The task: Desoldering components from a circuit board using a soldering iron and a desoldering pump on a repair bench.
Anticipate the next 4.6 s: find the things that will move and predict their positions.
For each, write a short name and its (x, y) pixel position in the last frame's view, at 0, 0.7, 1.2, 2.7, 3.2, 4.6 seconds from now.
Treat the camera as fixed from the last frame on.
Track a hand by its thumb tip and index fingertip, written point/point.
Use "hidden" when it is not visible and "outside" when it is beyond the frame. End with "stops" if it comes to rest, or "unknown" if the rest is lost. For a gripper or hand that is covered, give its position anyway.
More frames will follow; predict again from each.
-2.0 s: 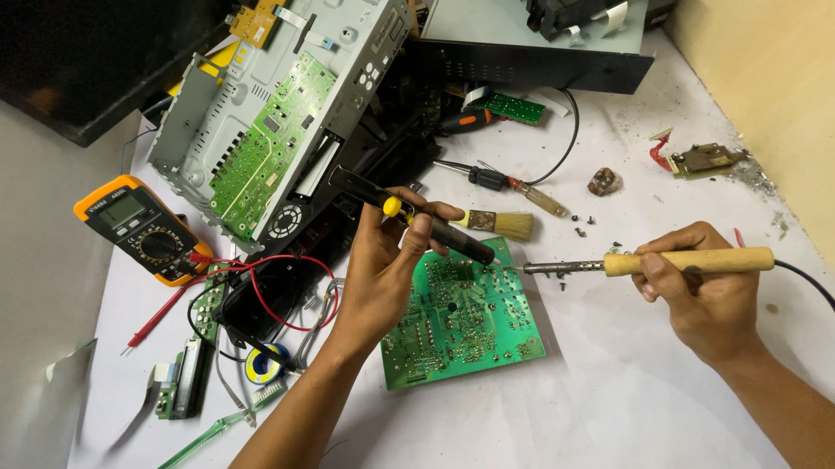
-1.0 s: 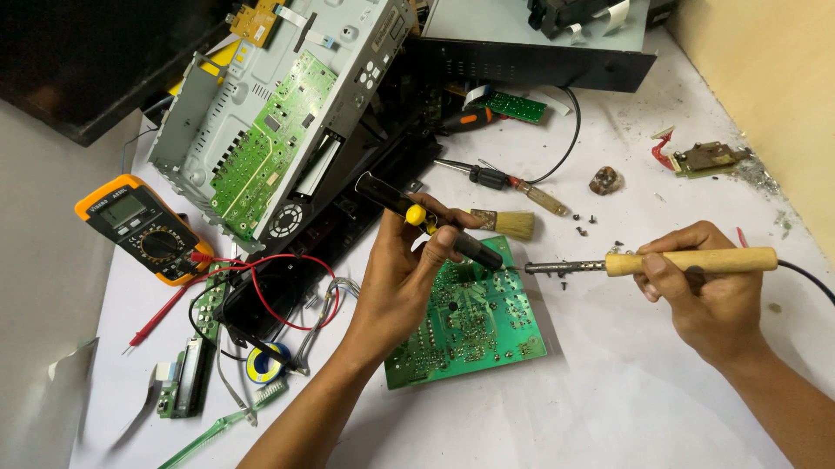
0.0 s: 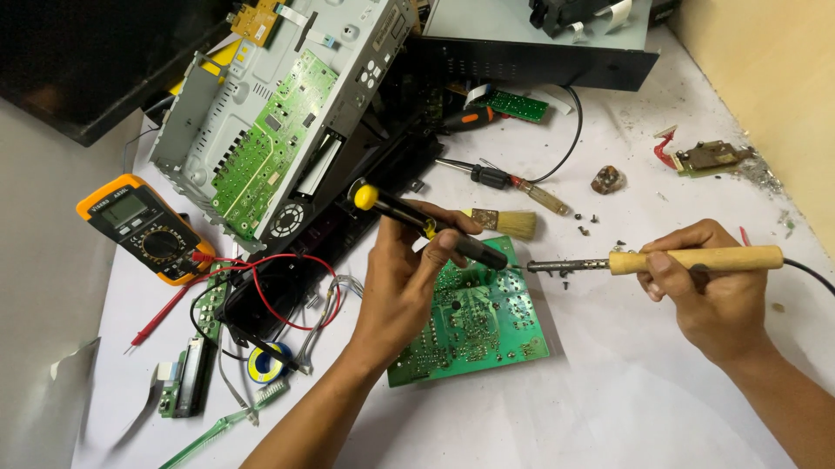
wooden-handled soldering iron: (646, 262) (666, 248) (664, 248) (663, 253) (661, 254) (613, 278)
black and yellow desoldering pump: (434, 228) (237, 199) (246, 227) (173, 215) (185, 218) (377, 225)
left hand: (455, 234)/(449, 220) (175, 188)/(233, 185) (135, 181)/(240, 233) (48, 178)/(188, 211) (167, 195)/(174, 179) (404, 231)/(371, 214)
right hand: (656, 252)/(656, 255) (679, 235)/(678, 243) (680, 235)/(678, 242) (678, 239)/(672, 246) (675, 239)/(671, 244) (626, 272)/(625, 268)

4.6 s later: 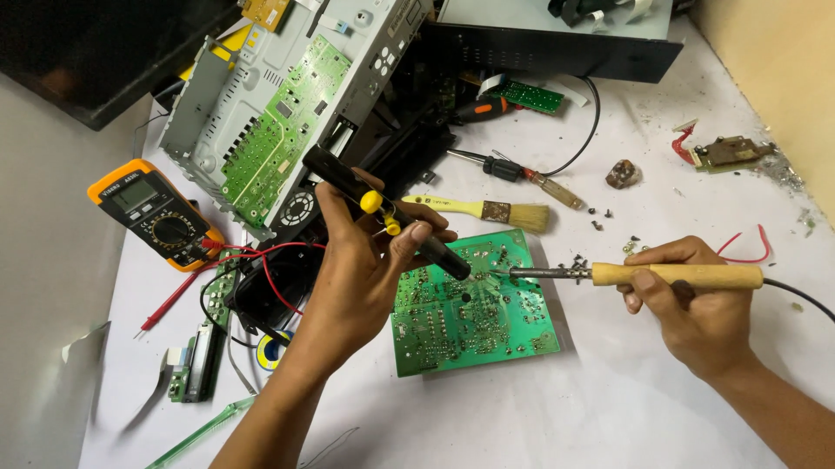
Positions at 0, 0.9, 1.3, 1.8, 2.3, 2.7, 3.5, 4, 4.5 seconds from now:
wooden-handled soldering iron: (626, 275) (624, 276) (623, 276) (626, 276) (639, 269) (672, 247) (653, 243) (652, 244) (664, 248)
black and yellow desoldering pump: (390, 216) (405, 221) (411, 221) (414, 222) (404, 217) (198, 211) (349, 330) (353, 329) (326, 331)
square green circuit board: (471, 302) (471, 302) (471, 302) (471, 302) (471, 302) (471, 302) (471, 304) (469, 306) (458, 319)
left hand: (418, 223)/(384, 205) (432, 228)/(396, 214) (435, 225)/(405, 203) (435, 225)/(411, 203) (424, 222)/(400, 203) (227, 213)/(214, 185) (396, 345)/(371, 335) (401, 343)/(386, 311) (370, 332)/(353, 331)
right hand: (641, 269)/(639, 265) (637, 271)/(633, 266) (637, 273)/(634, 267) (640, 271)/(637, 265) (657, 263)/(652, 261) (705, 227)/(686, 249) (685, 232)/(669, 240) (683, 232)/(670, 245) (721, 225)/(678, 241)

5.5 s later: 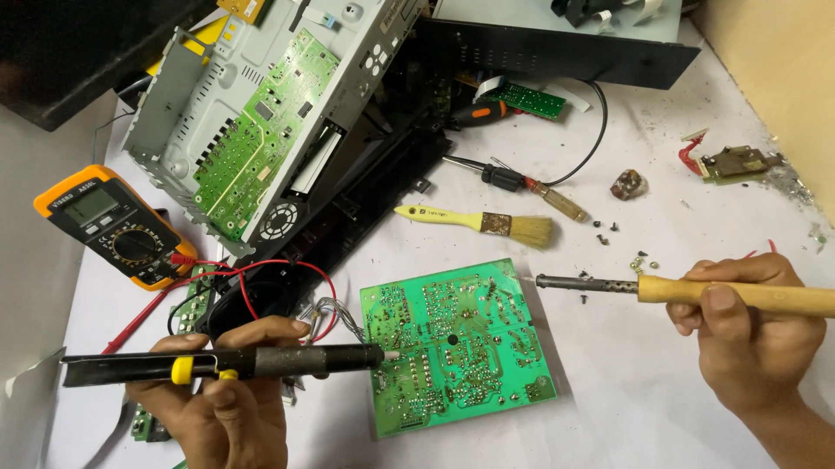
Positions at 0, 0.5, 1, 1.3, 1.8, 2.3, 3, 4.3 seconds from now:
wooden-handled soldering iron: (680, 292) (671, 303) (657, 298) stops
black and yellow desoldering pump: (230, 365) (264, 345) (302, 341) (307, 343) (306, 343) (320, 348) (368, 336) (404, 310)
left hand: (211, 387)/(200, 353) (258, 359)/(228, 339) (296, 354)/(279, 335) (304, 355)/(284, 339) (304, 356)/(283, 341) (317, 360)/(296, 342) (380, 351)/(352, 330) (426, 322)/(405, 303)
right hand: (716, 283)/(707, 282) (708, 294)/(706, 290) (688, 280)/(681, 290) (685, 278)/(676, 289) stops

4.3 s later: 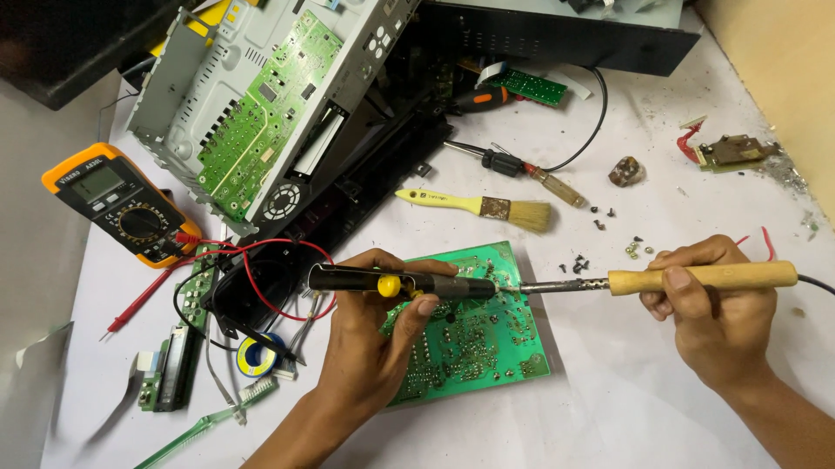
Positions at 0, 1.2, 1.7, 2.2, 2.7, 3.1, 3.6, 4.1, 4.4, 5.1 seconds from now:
wooden-handled soldering iron: (646, 280) (686, 264) (672, 263) (676, 261) (677, 262) (618, 302) (580, 287) (608, 295) (610, 294) (567, 316)
black and yellow desoldering pump: (404, 284) (386, 289) (145, 285) (150, 338) (148, 309) (218, 314) (228, 302) (225, 315) (254, 311) (260, 305)
left hand: (425, 296)/(405, 278) (413, 296)/(400, 282) (91, 270)/(111, 216) (25, 308)/(141, 359) (119, 303)/(166, 296) (217, 306)/(201, 286) (199, 280)/(203, 246) (209, 322)/(208, 315) (248, 315)/(232, 304) (264, 311)/(239, 296)
right hand: (674, 264)/(666, 273) (717, 248)/(708, 260) (704, 249)/(691, 258) (711, 247)/(704, 253) (713, 247)/(693, 251) (643, 296)/(636, 289) (616, 282)/(600, 275) (642, 283)/(630, 281) (643, 278)/(630, 283) (586, 314)/(587, 301)

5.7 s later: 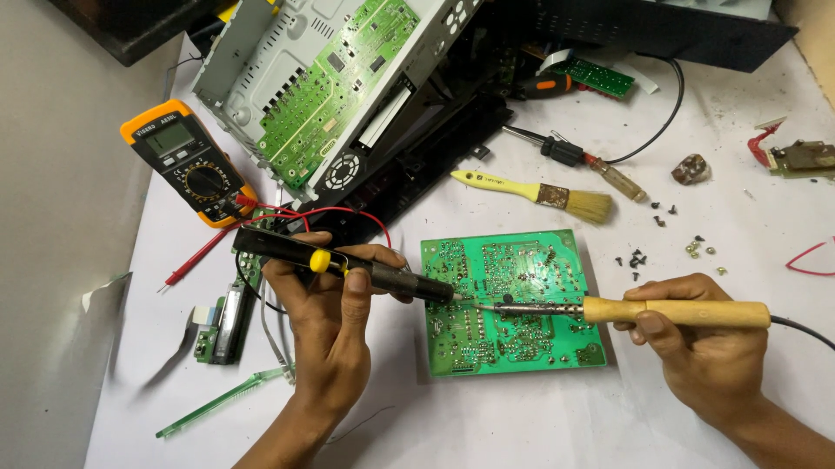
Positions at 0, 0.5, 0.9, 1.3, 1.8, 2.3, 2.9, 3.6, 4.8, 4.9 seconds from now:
wooden-handled soldering iron: (620, 311) (620, 310) (620, 310) (628, 308) (630, 307) (676, 284) (682, 275) (677, 277) (621, 314) (622, 314)
black and yellow desoldering pump: (348, 267) (355, 270) (366, 281) (346, 286) (322, 283) (336, 266) (399, 305) (402, 309) (354, 277) (355, 277)
left hand: (353, 274)/(330, 253) (363, 279)/(339, 256) (380, 293)/(354, 270) (362, 298)/(329, 272) (334, 291)/(300, 266) (342, 264)/(327, 223) (414, 291)/(398, 276) (414, 295)/(400, 275) (372, 294)/(348, 262) (373, 292)/(348, 263)
right hand: (646, 309)/(644, 298) (645, 308)/(643, 297) (647, 307)/(646, 297) (654, 302)/(648, 292) (658, 302)/(653, 293) (714, 277)/(695, 276) (721, 262)/(702, 266) (714, 271)/(698, 271) (647, 312)/(642, 299) (644, 309)/(638, 300)

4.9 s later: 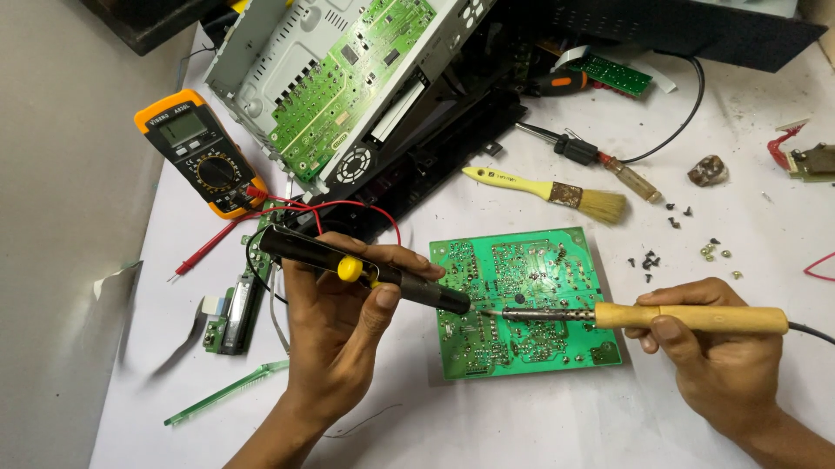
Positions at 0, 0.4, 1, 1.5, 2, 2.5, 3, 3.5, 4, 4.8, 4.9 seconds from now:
black and yellow desoldering pump: (369, 272) (378, 276) (380, 277) (380, 280) (383, 286) (387, 291) (388, 294) (387, 294) (391, 296) (397, 301) (401, 301)
left hand: (387, 288)/(363, 258) (398, 294)/(369, 261) (399, 293)/(373, 261) (400, 299)/(373, 265) (406, 306)/(378, 277) (413, 311)/(381, 283) (417, 316)/(385, 288) (416, 317)/(385, 287) (420, 319)/(388, 289) (426, 321)/(395, 293) (429, 322)/(398, 292)
right hand: (658, 312)/(652, 302) (659, 320)/(654, 304) (657, 318)/(652, 305) (656, 319)/(652, 307) (655, 324)/(658, 307) (660, 319)/(657, 308) (657, 324)/(658, 308) (654, 328)/(657, 309) (656, 330)/(658, 309) (666, 314)/(668, 304) (674, 310)/(675, 299)

